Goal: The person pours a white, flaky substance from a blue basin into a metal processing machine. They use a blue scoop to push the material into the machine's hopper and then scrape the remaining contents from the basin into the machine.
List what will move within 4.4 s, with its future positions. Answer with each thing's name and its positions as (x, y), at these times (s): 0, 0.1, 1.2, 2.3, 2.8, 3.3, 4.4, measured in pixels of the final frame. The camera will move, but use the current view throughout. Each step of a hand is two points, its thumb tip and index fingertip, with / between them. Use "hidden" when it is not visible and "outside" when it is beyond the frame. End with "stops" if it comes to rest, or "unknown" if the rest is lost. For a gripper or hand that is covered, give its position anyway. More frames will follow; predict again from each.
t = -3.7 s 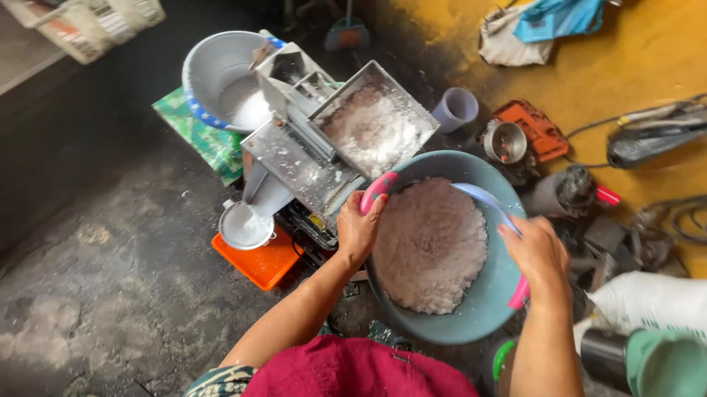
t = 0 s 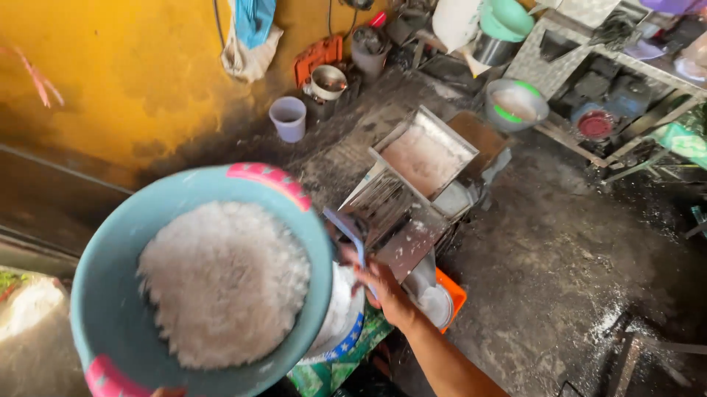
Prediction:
blue basin with pink handles: (203, 282) (230, 258) (413, 47) (411, 47) (406, 76) (402, 123) (408, 77)
light blue plastic scoop: (350, 237) (369, 203) (506, 61) (427, 95) (453, 73) hidden hidden
right hand: (355, 272)/(345, 253) (364, 240)/(357, 218) (477, 86)/(491, 78) (459, 111)/(441, 104) (474, 102)/(462, 78) (465, 115)/(463, 115) (478, 69)/(467, 47)

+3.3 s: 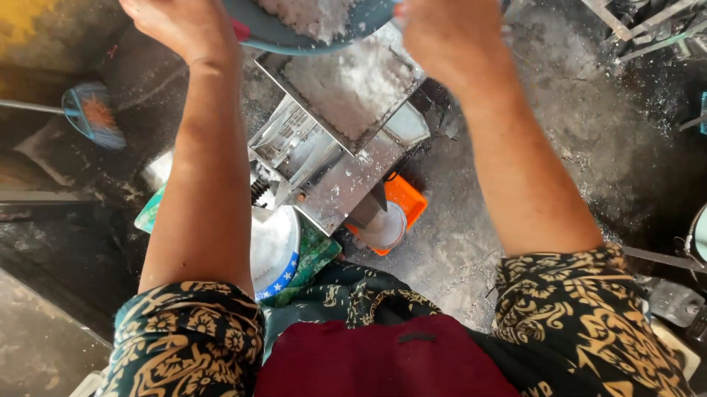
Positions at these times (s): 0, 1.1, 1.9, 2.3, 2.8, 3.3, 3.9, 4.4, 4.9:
blue basin with pink handles: (315, 20) outside outside outside outside (312, 21) outside (305, 1) outside
light blue plastic scoop: hidden hidden outside outside (361, 33) (364, 29) outside outside outside
right hand: (410, 15)/(405, 15) outside outside (435, 32)/outside (416, 50)/(375, 23) (411, 47)/(382, 21) outside (417, 18)/outside outside

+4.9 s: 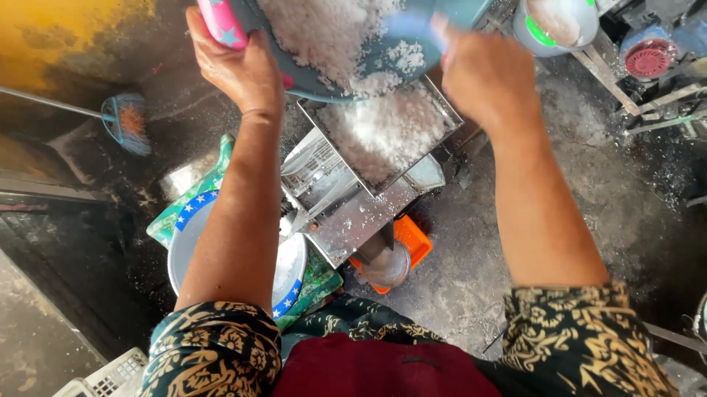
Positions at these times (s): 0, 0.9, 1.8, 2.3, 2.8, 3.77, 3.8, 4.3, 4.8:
blue basin with pink handles: (348, 42) (355, 21) (359, 40) (362, 35) outside outside outside (367, 58) (337, 76)
light blue plastic scoop: (413, 26) (397, 51) (384, 46) (399, 5) outside (398, 49) (400, 62) (407, 65) (391, 75)
left hand: (254, 43)/(223, 27) (256, 38)/(232, 36) (261, 43)/(235, 28) (260, 45)/(232, 32) (264, 41)/(237, 42) (250, 43)/(230, 27) (251, 42)/(231, 27) (258, 31)/(229, 31) (247, 53)/(251, 54)
right hand: (456, 53)/(438, 15) (437, 79)/(431, 56) (433, 75)/(404, 40) (435, 54)/(417, 12) outside/(375, 3) (439, 72)/(428, 63) (440, 85)/(430, 75) (450, 84)/(427, 55) (444, 91)/(414, 68)

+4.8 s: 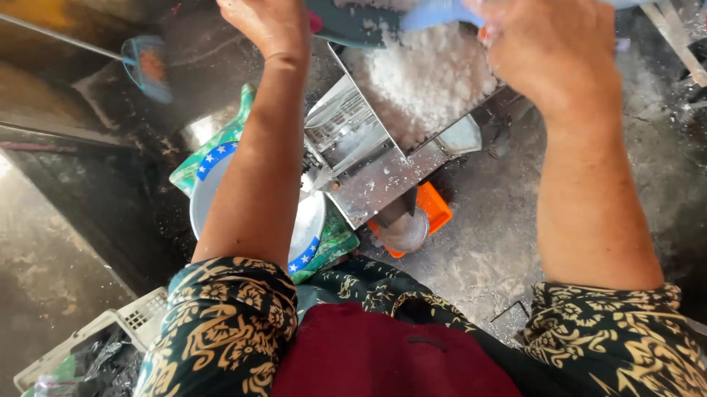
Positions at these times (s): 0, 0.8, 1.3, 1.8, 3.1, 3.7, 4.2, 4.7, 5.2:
blue basin with pink handles: (376, 15) outside outside outside outside outside outside outside outside
light blue plastic scoop: (442, 13) (451, 4) (438, 85) (439, 60) outside outside outside outside (480, 1)
right hand: (504, 35)/(471, 6) (499, 28)/(476, 5) (453, 88)/(436, 81) (469, 86)/(473, 108) (457, 3)/outside (477, 20)/outside outside (513, 1)/outside outside/(488, 16)

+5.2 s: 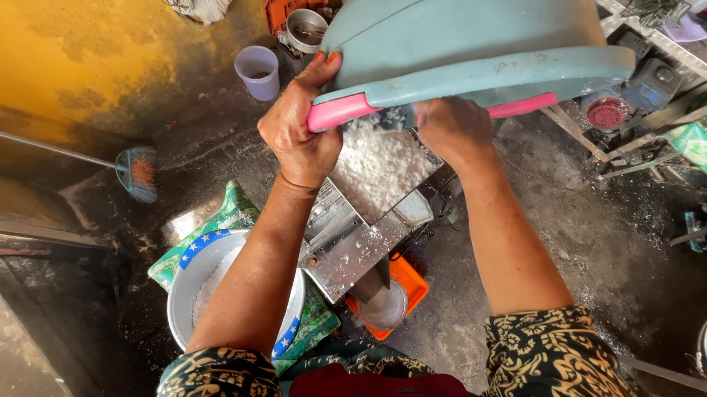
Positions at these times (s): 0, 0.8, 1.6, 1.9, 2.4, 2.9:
blue basin with pink handles: (464, 57) (394, 52) (400, 52) (391, 62) (226, 95) (97, 227)
light blue plastic scoop: (404, 115) (402, 106) outside (404, 20) (383, 172) (386, 167)
left hand: (324, 99)/(332, 65) (267, 101)/(255, 96) (284, 111)/(256, 118) (277, 107)/(255, 116) (193, 159)/(140, 147) (84, 339)/(64, 351)
right hand: (422, 112)/(412, 123) (433, 132)/(422, 121) (381, 17)/(378, 45) (422, 64)/(410, 65) (404, 174)/(385, 170) (416, 175)/(398, 165)

